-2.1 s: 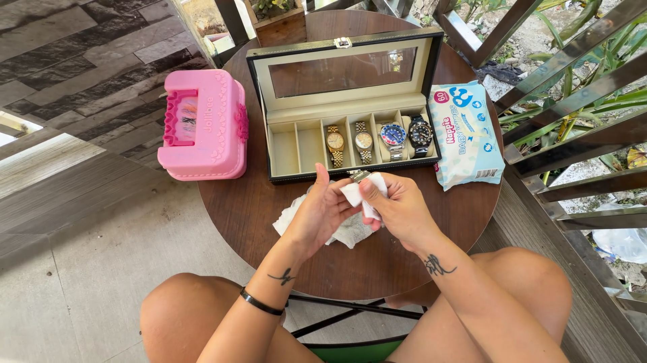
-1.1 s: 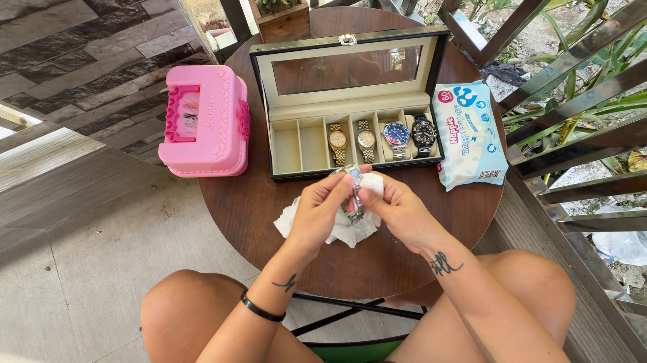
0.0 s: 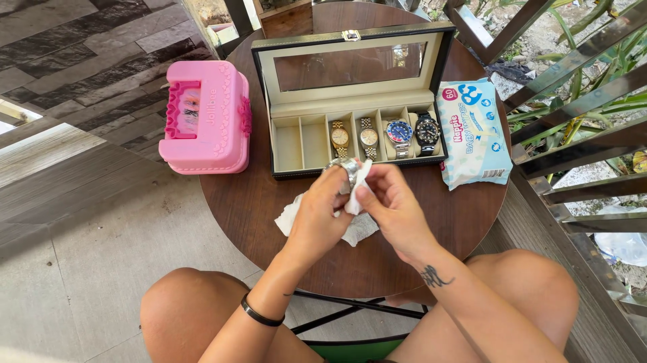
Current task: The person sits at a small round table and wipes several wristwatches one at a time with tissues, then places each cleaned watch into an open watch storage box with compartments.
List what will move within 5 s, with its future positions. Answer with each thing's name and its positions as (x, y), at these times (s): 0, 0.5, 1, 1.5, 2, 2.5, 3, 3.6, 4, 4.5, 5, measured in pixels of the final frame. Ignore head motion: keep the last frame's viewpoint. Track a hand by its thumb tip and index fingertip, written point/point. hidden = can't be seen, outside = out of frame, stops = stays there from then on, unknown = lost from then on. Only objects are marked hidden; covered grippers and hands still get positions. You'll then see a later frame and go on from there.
silver watch with black dial: (347, 175) (359, 178) (359, 187) (349, 175) (366, 199) (366, 191) (371, 183) (338, 170) (342, 173) (347, 176) (339, 178)
white cleaning wipe: (359, 188) (358, 197) (358, 189) (361, 188) (367, 180) (370, 172) (381, 166) (359, 201) (363, 190) (413, 156) (345, 162)
left hand: (358, 203)/(357, 167) (361, 213)/(362, 177) (371, 217)/(365, 172) (357, 215)/(360, 174) (374, 226)/(373, 187) (374, 225)/(370, 184) (373, 197)/(385, 196) (319, 163)/(343, 155) (328, 170)/(348, 156) (307, 166)/(347, 153) (298, 173)/(350, 159)
right hand: (362, 187)/(359, 176) (361, 182)/(353, 188) (362, 176)/(360, 185) (358, 193)/(350, 189) (370, 177)/(357, 188) (373, 161)/(358, 188) (394, 162)/(374, 178) (356, 207)/(354, 202) (353, 200)/(352, 200) (404, 151)/(422, 146) (356, 180)/(348, 161)

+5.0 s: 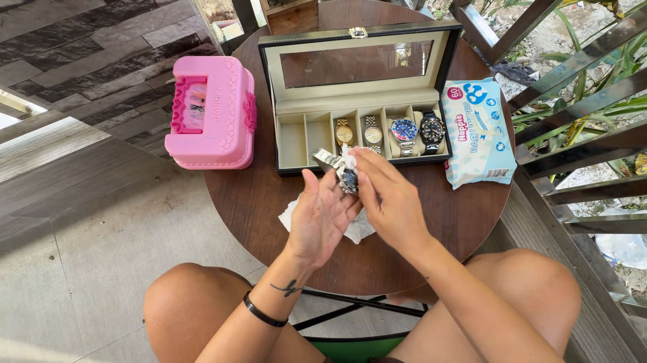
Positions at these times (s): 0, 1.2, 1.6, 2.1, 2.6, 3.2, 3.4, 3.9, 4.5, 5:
silver watch with black dial: (344, 174) (353, 169) (362, 174) (365, 182) (351, 180) (341, 185) (336, 186) (358, 176) (347, 193) (354, 191)
white cleaning wipe: (350, 158) (380, 176) (393, 182) (394, 168) (359, 167) (381, 195) (372, 202) (385, 184) (409, 172) (336, 214)
left hand: (302, 169)/(354, 155) (304, 162)/(356, 152) (351, 196)/(335, 181) (355, 182)/(355, 160) (345, 182)/(344, 171) (327, 164)/(348, 175) (327, 161)/(353, 176) (339, 177)/(361, 184) (362, 206)/(365, 170) (348, 192)/(363, 164)
right hand: (360, 177)/(352, 158) (370, 174)/(366, 158) (382, 174)/(373, 186) (396, 159)/(380, 172) (359, 182)/(356, 150) (382, 200)/(368, 189) (366, 204)/(351, 189) (378, 182)/(379, 141) (408, 168)/(401, 150) (366, 213)/(349, 200)

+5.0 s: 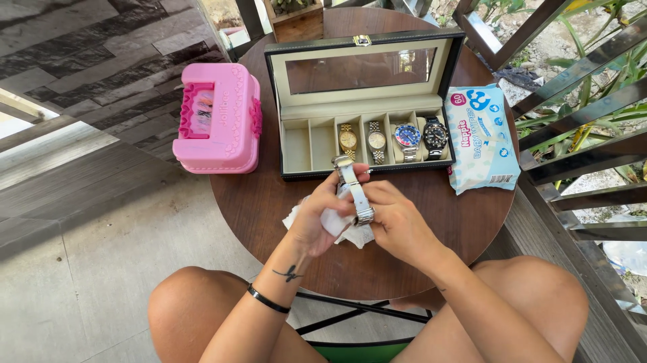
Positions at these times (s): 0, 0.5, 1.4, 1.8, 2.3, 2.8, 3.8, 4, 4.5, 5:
silver watch with black dial: (354, 194) (348, 189) (346, 191) (347, 193) (347, 195) (345, 195) (344, 190) (356, 188) (334, 181) (338, 183)
white cleaning wipe: (337, 217) (333, 185) (329, 180) (326, 187) (331, 188) (334, 195) (381, 190) (392, 192) (392, 177) (345, 161)
left hand: (348, 195)/(363, 167) (301, 161)/(354, 157) (299, 154)/(352, 147) (298, 155)/(351, 145) (296, 153)/(349, 145) (305, 163)/(345, 150) (311, 157)/(342, 156) (316, 171)/(341, 159) (259, 156)/(317, 126) (265, 166)/(330, 142)
right hand: (367, 216)/(349, 203) (369, 201)/(350, 183) (355, 205)/(337, 184) (349, 210)/(330, 186) (347, 207)/(331, 183) (354, 211)/(332, 189) (389, 174)/(373, 182) (395, 163)/(381, 179) (395, 175)/(386, 159) (349, 195)/(343, 166)

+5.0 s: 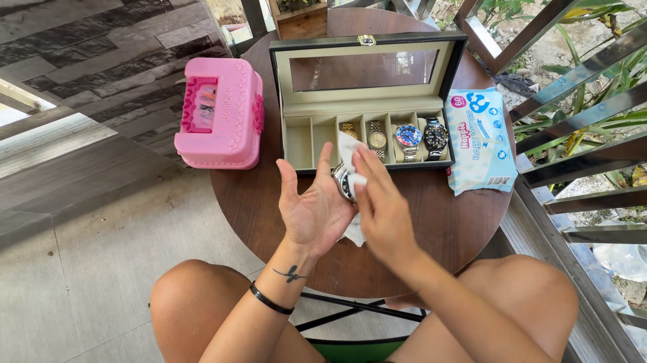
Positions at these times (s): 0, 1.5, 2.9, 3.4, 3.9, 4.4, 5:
silver watch with black dial: (344, 183) (352, 185) (349, 186) (351, 190) (361, 196) (368, 190) (363, 173)
white cleaning wipe: (352, 161) (407, 182) (356, 171) (350, 175) (374, 177) (384, 188) (385, 185)
left hand: (273, 163)/(336, 143) (298, 150)/(345, 129) (286, 160)/(349, 142) (304, 171)/(340, 143) (304, 165)/(350, 136) (325, 167)/(352, 143) (379, 211)/(362, 179)
right hand: (355, 194)/(349, 166) (404, 172)/(412, 168) (356, 188)/(357, 167) (355, 179)/(357, 168) (362, 174)/(351, 184) (379, 166)/(372, 171) (374, 181)/(362, 180)

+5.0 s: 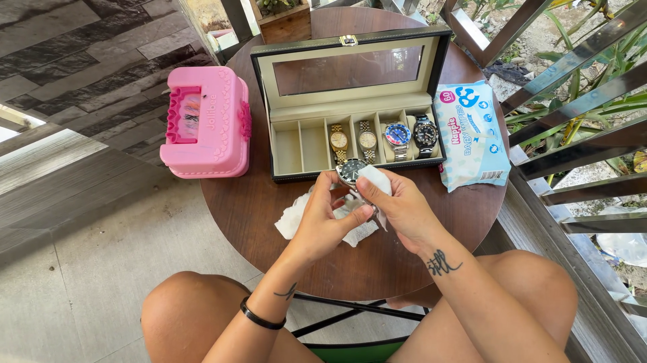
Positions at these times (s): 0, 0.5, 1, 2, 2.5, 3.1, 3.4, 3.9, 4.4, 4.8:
silver watch with black dial: (353, 173) (355, 170) (352, 169) (341, 207) (348, 207) (339, 210) (340, 208) (343, 206) (355, 210) (351, 201)
white cleaning wipe: (375, 185) (378, 195) (368, 192) (359, 172) (358, 173) (372, 226) (385, 225) (380, 226) (379, 225) (386, 225)
left hand: (370, 211)/(352, 180) (344, 203)/(356, 162) (332, 183)/(351, 163) (367, 213)/(367, 191) (364, 223)/(366, 186) (345, 231)/(349, 193) (342, 226)/(344, 189) (348, 222)/(349, 191) (362, 218)/(354, 206) (342, 195)/(339, 185)
right hand: (363, 182)/(352, 180) (358, 183)/(351, 197) (363, 190)/(357, 195) (356, 186)/(351, 160) (365, 170)/(353, 161) (362, 218)/(356, 218) (362, 199)/(361, 215) (365, 199)/(358, 214) (372, 182)/(363, 207) (374, 193)/(365, 207)

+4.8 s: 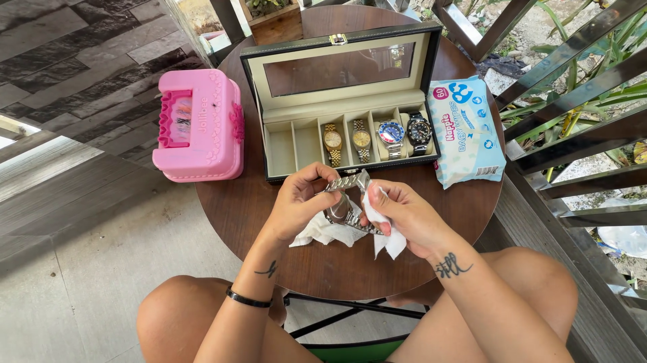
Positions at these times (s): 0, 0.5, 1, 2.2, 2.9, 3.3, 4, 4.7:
silver watch with black dial: (348, 202) (347, 202) (352, 206) (362, 207) (357, 185) (352, 181) (352, 178) (355, 173)
white cleaning wipe: (383, 225) (380, 225) (380, 222) (391, 211) (362, 175) (361, 177) (354, 177) (379, 175)
left hand: (338, 195)/(335, 186) (336, 199)/(339, 187) (346, 197)/(351, 190) (350, 200)/(348, 208) (362, 208)/(360, 178) (359, 204)/(356, 174) (361, 204)/(358, 172) (365, 203)/(354, 167)
right hand: (370, 192)/(362, 207) (365, 198)/(360, 211) (362, 198)/(354, 208) (376, 174)/(371, 194) (370, 187)/(364, 177) (366, 181)/(360, 169) (359, 186)/(355, 175) (398, 166)/(388, 162)

